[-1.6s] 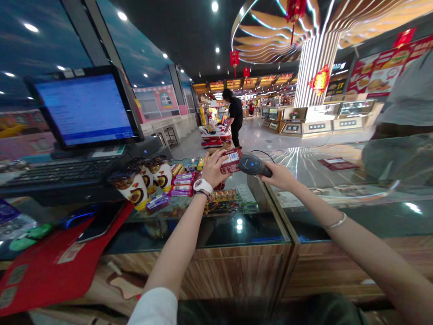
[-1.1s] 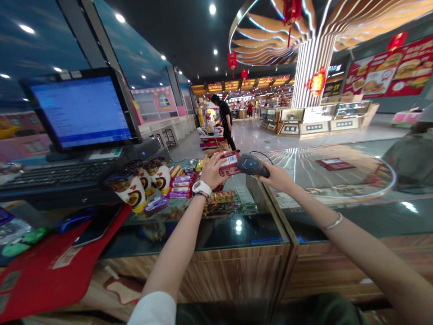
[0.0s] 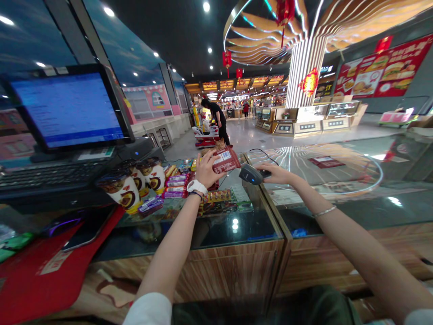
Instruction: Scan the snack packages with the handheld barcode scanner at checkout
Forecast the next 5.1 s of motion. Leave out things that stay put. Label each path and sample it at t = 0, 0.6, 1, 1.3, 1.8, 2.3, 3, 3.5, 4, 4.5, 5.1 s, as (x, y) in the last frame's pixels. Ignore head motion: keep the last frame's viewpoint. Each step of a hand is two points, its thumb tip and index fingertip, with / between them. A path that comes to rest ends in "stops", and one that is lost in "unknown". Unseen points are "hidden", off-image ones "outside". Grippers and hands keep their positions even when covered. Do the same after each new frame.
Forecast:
dark red snack packet: (225, 162) (232, 165) (238, 165) (244, 165) (289, 156) (323, 154) (326, 150) (322, 155) (315, 154) stops
left hand: (225, 172)/(221, 159) (231, 176)/(229, 162) (235, 180)/(235, 166) (245, 179)/(243, 165) (287, 173)/(286, 154) (313, 166)/(322, 157) (321, 159)/(325, 156) (319, 164)/(321, 158) (318, 167)/(312, 158) stops
right hand: (261, 181)/(253, 172) (265, 179)/(253, 174) (248, 176)/(245, 160) (250, 177)/(247, 161) (296, 170)/(291, 160) (329, 165)/(327, 157) (332, 159)/(326, 151) (335, 164)/(328, 155) (325, 166)/(321, 156) (325, 165)/(319, 157) (321, 167)/(317, 158)

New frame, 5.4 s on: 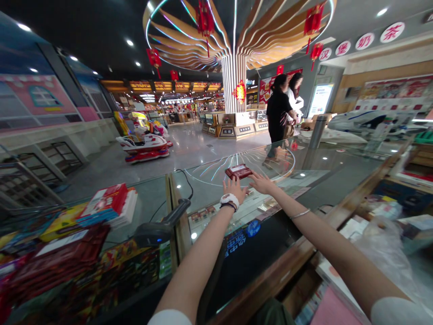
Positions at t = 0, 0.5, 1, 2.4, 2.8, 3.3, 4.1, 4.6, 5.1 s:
dark red snack packet: (64, 248) (64, 248) (64, 248) (90, 249) (89, 250) (92, 233) (139, 219) (140, 221) (142, 223)
left hand: (245, 186)/(239, 177) (238, 188)/(233, 175) (199, 210)/(197, 194) (78, 275)/(66, 253) (74, 272)/(65, 257) (83, 261)/(64, 241) (137, 241)/(119, 206) (130, 242)/(125, 209) (135, 241)/(130, 210)
right hand: (250, 183)/(247, 177) (242, 186)/(237, 173) (207, 206)/(202, 189) (95, 279)/(96, 246) (93, 280)/(88, 254) (87, 249)/(115, 215) (132, 227)/(150, 200) (132, 224)/(144, 208) (145, 207)/(153, 205)

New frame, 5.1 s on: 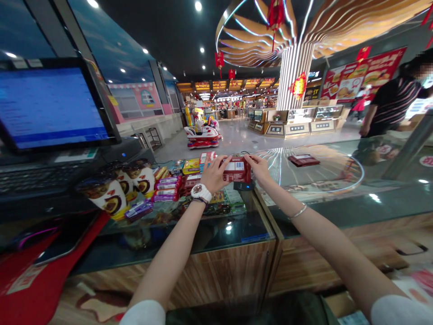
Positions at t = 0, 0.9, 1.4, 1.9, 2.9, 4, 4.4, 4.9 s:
black handheld barcode scanner: (244, 185) (246, 183) (250, 169) (246, 161) (241, 165) (244, 184) (244, 183) (240, 180)
dark red snack packet: (234, 169) (222, 164) (220, 164) (219, 164) (214, 163) (216, 163) (219, 163) (233, 161)
left hand: (230, 178)/(231, 157) (220, 175)/(216, 154) (218, 174)/(214, 153) (216, 175)/(215, 154) (212, 174)/(210, 154) (213, 172)/(210, 153) (217, 172)/(213, 153) (233, 174)/(229, 156)
right hand: (244, 155)/(242, 158) (254, 183)/(242, 180) (256, 176)/(248, 170) (248, 171)/(246, 164) (244, 175)/(244, 170) (253, 185)/(241, 181) (255, 183)/(240, 180) (248, 175)/(240, 163)

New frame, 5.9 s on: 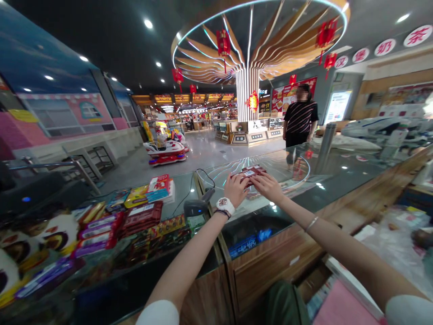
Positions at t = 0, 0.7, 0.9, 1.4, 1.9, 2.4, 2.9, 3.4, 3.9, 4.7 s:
dark red snack packet: (250, 175) (256, 166) (256, 167) (256, 167) (255, 168) (255, 168) (255, 168) (257, 171) stops
left hand: (248, 188)/(250, 180) (251, 169)/(255, 165) (251, 168)/(254, 167) (251, 172)/(256, 172) (251, 175)/(250, 173) (251, 175)/(251, 174) (250, 176)/(250, 171) (255, 178)/(256, 170) (246, 181)/(245, 168) (169, 213)/(169, 196)
right hand: (255, 184)/(247, 182) (260, 167)/(255, 164) (261, 170)/(256, 164) (265, 176)/(258, 167) (266, 175)/(262, 166) (266, 174)/(262, 168) (267, 173)/(262, 166) (265, 179)/(257, 168) (249, 182)/(244, 166) (186, 211)/(176, 191)

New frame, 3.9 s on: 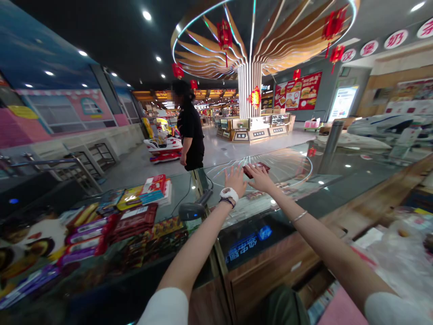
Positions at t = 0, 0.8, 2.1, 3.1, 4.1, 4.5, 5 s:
dark red snack packet: (136, 217) hidden (149, 222) (146, 217) (163, 208) (166, 211) (167, 211)
left hand: (246, 182)/(245, 168) (163, 218)/(163, 199) (140, 236)/(138, 224) (143, 231)/(137, 218) (159, 223)/(153, 197) (162, 225)/(159, 199) (161, 228)/(163, 202)
right hand: (250, 183)/(245, 166) (181, 216)/(171, 194) (157, 236)/(152, 221) (154, 222)/(149, 223) (174, 221)/(160, 203) stops

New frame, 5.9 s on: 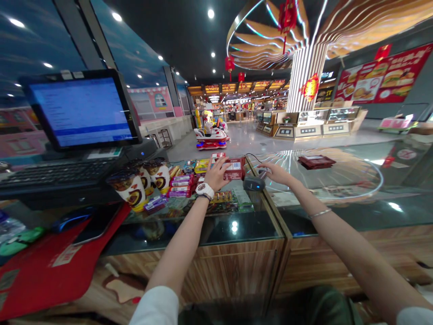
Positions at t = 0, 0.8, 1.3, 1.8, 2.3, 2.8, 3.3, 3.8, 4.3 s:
black handheld barcode scanner: (254, 183) (258, 170) (263, 160) (256, 166) (255, 167) (253, 171) (250, 183) stops
dark red snack packet: (232, 169) (230, 168) (229, 167) (228, 167) (228, 167) (227, 166) (226, 165) (228, 165) (245, 158)
right hand: (268, 173)/(256, 168) (265, 176)/(255, 167) (265, 170)/(261, 159) (260, 176)/(257, 168) (259, 176)/(257, 169) (259, 181)/(253, 171) (261, 187)/(249, 180) (262, 181)/(248, 174) (258, 169)/(251, 159)

